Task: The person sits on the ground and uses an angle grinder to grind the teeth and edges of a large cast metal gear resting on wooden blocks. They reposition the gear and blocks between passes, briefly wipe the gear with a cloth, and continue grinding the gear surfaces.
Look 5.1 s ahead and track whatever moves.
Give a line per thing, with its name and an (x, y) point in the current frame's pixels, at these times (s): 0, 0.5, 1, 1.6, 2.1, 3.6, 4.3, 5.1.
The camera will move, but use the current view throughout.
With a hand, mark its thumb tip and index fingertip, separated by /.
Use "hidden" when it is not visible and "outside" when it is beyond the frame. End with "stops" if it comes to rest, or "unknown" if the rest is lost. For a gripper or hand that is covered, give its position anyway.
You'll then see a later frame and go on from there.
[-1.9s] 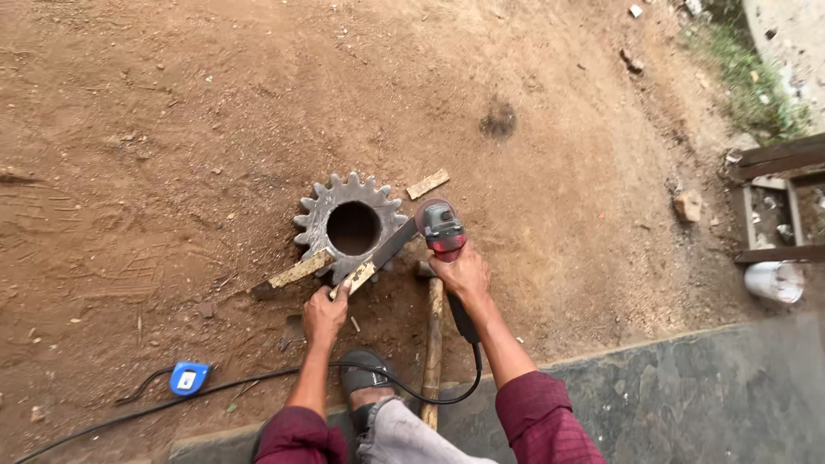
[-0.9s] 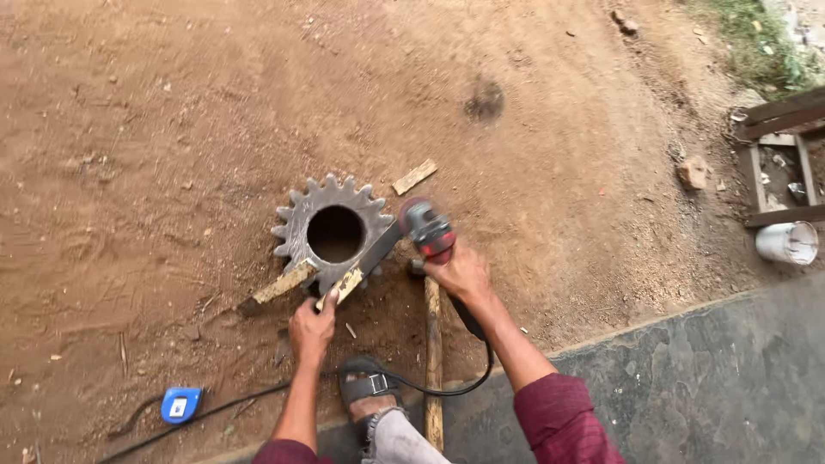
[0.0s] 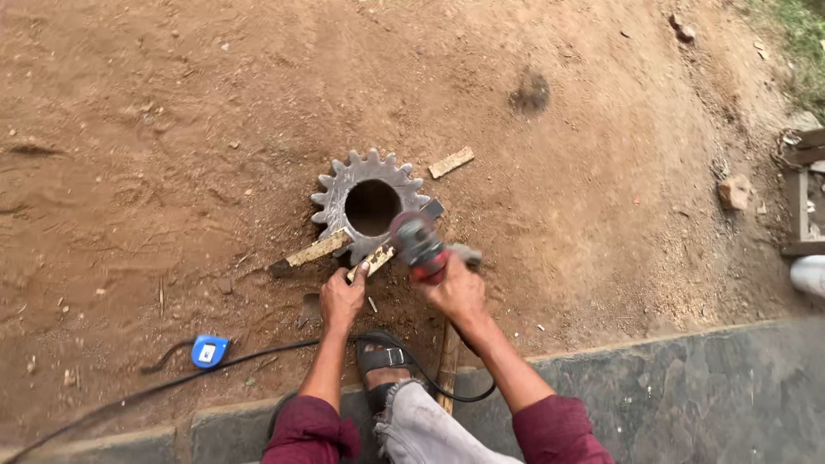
red and black angle grinder: (431, 267) (439, 269) (424, 270) (428, 276) (426, 274) (472, 239) (511, 238) (459, 270)
left hand: (368, 258)/(348, 264) (363, 266)/(349, 265) (361, 265)/(346, 262) (361, 266)/(350, 267) (360, 266)/(350, 266) (358, 267)/(346, 268) (361, 269)/(356, 275) (352, 274)/(352, 270)
right hand: (418, 281)/(450, 253) (420, 286)/(443, 262) (414, 284)/(441, 260) (417, 290)/(440, 266) (410, 284)/(436, 261) (450, 246)/(473, 232) (487, 230)/(507, 225) (446, 287)/(472, 268)

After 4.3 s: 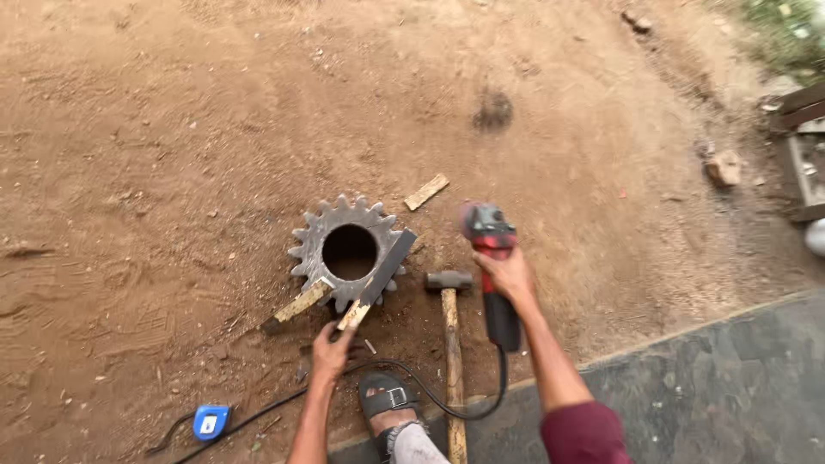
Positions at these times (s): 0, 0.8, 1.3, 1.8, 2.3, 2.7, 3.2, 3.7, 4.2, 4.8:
red and black angle grinder: (495, 255) (450, 295) (476, 274) (457, 284) (452, 287) (431, 310) (421, 325) (449, 292) (467, 279) (423, 311)
long flat metal strip with chipped yellow paint: (376, 284) (375, 290) (388, 278) (382, 286) (383, 283) (379, 287) (396, 273) (389, 281) (389, 278) (375, 290)
left hand: (353, 311)/(351, 317) (345, 317)/(344, 313) (341, 321)/(341, 320) (336, 326)/(340, 324) (337, 323)/(341, 318) (343, 327)/(345, 315) (344, 328)/(347, 315) (341, 329)/(346, 318) (343, 327)/(347, 311) (355, 323)/(347, 308)
right hand: (469, 252)/(489, 242) (438, 315)/(463, 291) (452, 285)/(479, 268) (445, 295)/(468, 272) (437, 307)/(462, 281) (424, 329)/(447, 298) (417, 344)/(440, 309) (440, 310)/(456, 280) (453, 294)/(470, 273) (417, 333)/(436, 301)

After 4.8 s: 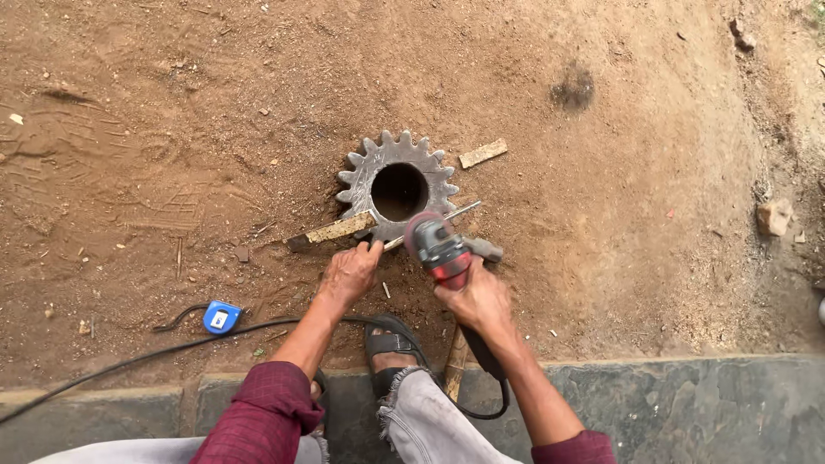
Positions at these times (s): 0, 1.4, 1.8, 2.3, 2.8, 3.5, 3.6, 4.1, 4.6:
red and black angle grinder: (452, 271) (495, 233) (498, 270) (501, 264) (482, 249) (493, 244) (486, 245) (490, 249) (497, 262)
left hand: (379, 263)/(375, 246) (376, 259)/(369, 256) (375, 282)/(360, 261) (373, 259)/(370, 264) (378, 257)/(360, 257) (382, 251)/(361, 248) stops
right hand: (441, 290)/(466, 264) (479, 247)/(495, 231) (481, 277)/(501, 265) (483, 276)/(509, 260) (466, 261)/(486, 245) (472, 255)/(490, 245) (470, 252)/(496, 240) (467, 258)/(498, 233) (479, 269)/(502, 256)

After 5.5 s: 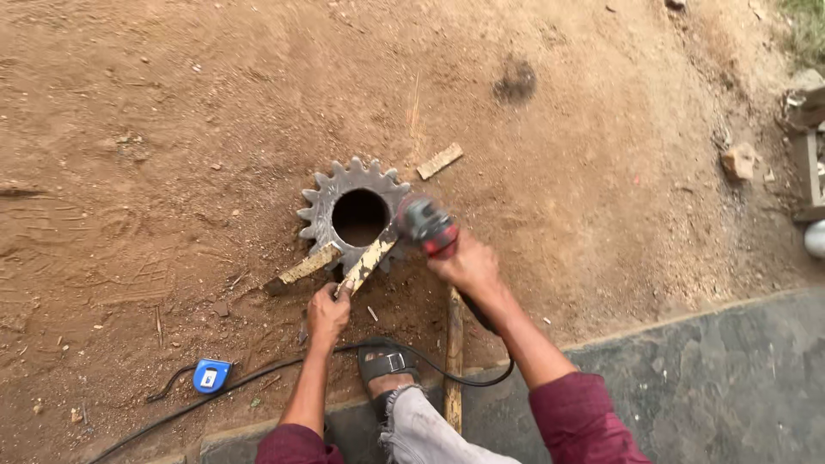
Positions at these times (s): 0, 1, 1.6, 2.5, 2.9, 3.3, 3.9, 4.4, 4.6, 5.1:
red and black angle grinder: (442, 245) (442, 243) (441, 241) (440, 235) (435, 243) (444, 251) (424, 266) (429, 270) (439, 260) (433, 261)
left hand: (349, 279)/(333, 277) (355, 270)/(342, 269) (353, 274)/(340, 273) (355, 272)/(343, 272) (357, 268)/(341, 267) (360, 266)/(343, 264) (361, 268)/(348, 267) stops
right hand: (432, 262)/(451, 236) (419, 259)/(447, 240) (420, 251)/(454, 233) (419, 242)/(452, 219) (417, 261)/(445, 233) (424, 266)/(455, 243) (412, 274)/(441, 248) (418, 279)/(445, 251) (425, 273)/(452, 249) (425, 275)/(447, 251)

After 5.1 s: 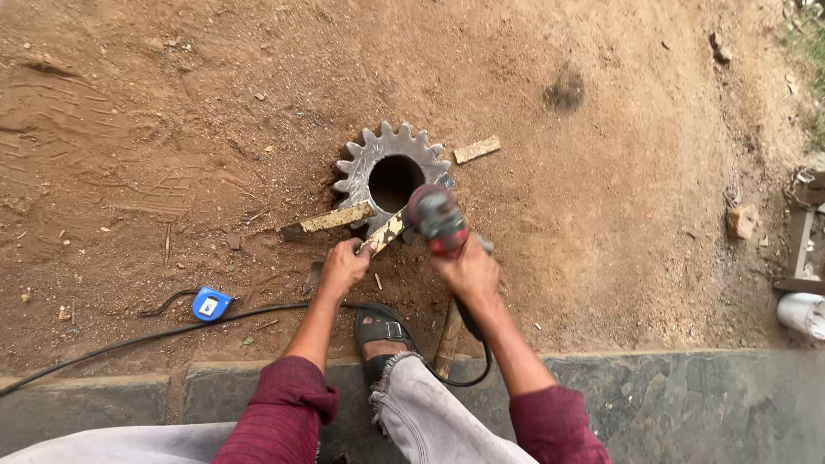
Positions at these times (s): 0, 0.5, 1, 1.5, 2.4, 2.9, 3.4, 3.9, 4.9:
left hand: (376, 238)/(360, 234) (382, 240)/(362, 235) (391, 240)/(371, 232) (393, 235)/(372, 229) (392, 234)/(378, 229) (386, 238)/(371, 231) (389, 237)/(368, 235) (388, 229)/(369, 221) (382, 237)/(369, 223)
right hand: (440, 254)/(465, 237) (425, 263)/(451, 239) (436, 267)/(458, 247) (435, 254)/(461, 233) (425, 248)/(458, 227) (431, 267)/(455, 246) (427, 263)/(457, 244) (425, 267)/(454, 244) (421, 260)/(450, 239)

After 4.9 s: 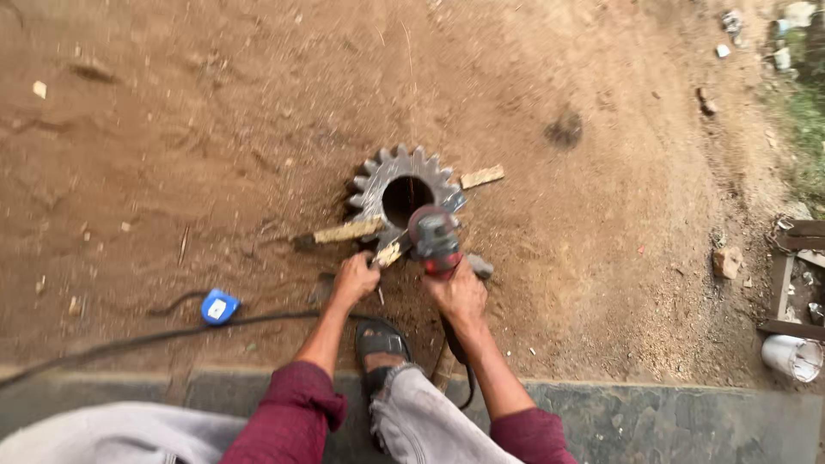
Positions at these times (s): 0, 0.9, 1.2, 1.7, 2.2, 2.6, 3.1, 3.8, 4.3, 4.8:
red and black angle grinder: (442, 263) (478, 244) (453, 266) (441, 278) (444, 274) (448, 274) (447, 273) (450, 263) (464, 246) (485, 244)
left hand: (387, 253)/(376, 240) (381, 257)/(365, 250) (378, 259)/(364, 250) (380, 258)/(365, 251) (381, 261)/(367, 255) (384, 259)/(368, 249) (384, 261)/(373, 253) (384, 263)/(374, 253) (384, 259)/(372, 247) (377, 265)/(374, 272)
right hand: (424, 276)/(453, 259) (460, 252)/(484, 241) (446, 274)/(464, 263) (433, 282)/(462, 260) (433, 280)/(461, 261) (438, 279)/(463, 260) (437, 282)/(461, 259) (435, 275)/(462, 252) (451, 263)/(469, 251) (462, 261)/(486, 249)

